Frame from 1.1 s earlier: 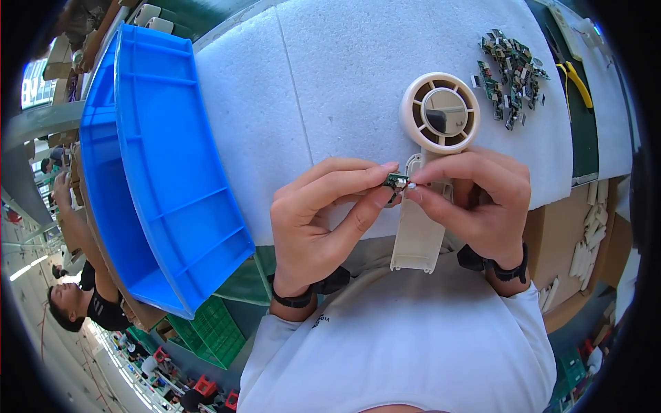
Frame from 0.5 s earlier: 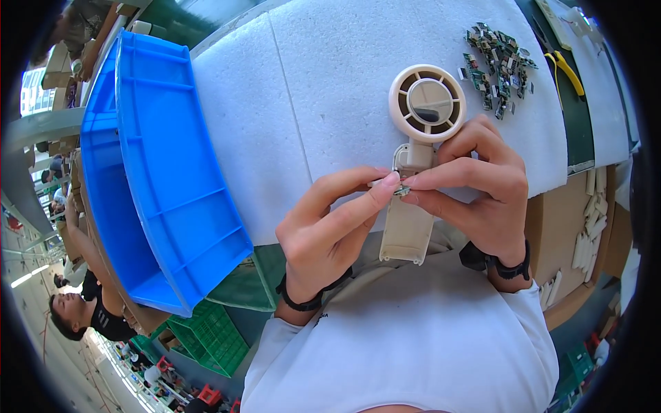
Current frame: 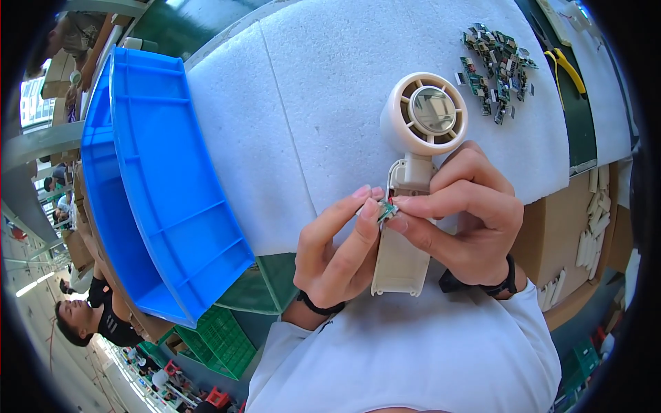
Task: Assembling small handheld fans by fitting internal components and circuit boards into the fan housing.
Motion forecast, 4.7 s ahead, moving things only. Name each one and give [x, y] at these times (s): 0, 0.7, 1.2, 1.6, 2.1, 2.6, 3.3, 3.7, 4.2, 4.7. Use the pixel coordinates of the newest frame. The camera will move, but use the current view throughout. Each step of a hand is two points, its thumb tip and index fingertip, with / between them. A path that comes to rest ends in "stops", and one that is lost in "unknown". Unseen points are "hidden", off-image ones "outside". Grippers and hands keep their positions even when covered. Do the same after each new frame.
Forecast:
cream handheld fan housing: [417, 163] [415, 171] [414, 169] [411, 168] [412, 171] [413, 169] [415, 172] [414, 179] [404, 191] [413, 182]
small green circuit board: [386, 211] [388, 218] [378, 216] [374, 213] [379, 216] [384, 219] [380, 224] [379, 231] [362, 242] [390, 234]
left hand: [379, 213]/[378, 201] [385, 226]/[378, 210] [373, 220]/[369, 209] [369, 216]/[366, 206] [373, 218]/[364, 209] [381, 223]/[368, 213] [378, 225]/[368, 217] [378, 233]/[366, 226] [378, 243]/[354, 235] [390, 249]/[375, 237]
right hand: [396, 224]/[403, 208] [419, 214]/[411, 204] [404, 220]/[402, 210] [390, 219]/[395, 210] [385, 223]/[394, 211] [391, 226]/[398, 195] [389, 232]/[398, 211] [384, 239]/[385, 223] [388, 252]/[378, 236] [406, 255]/[407, 236]

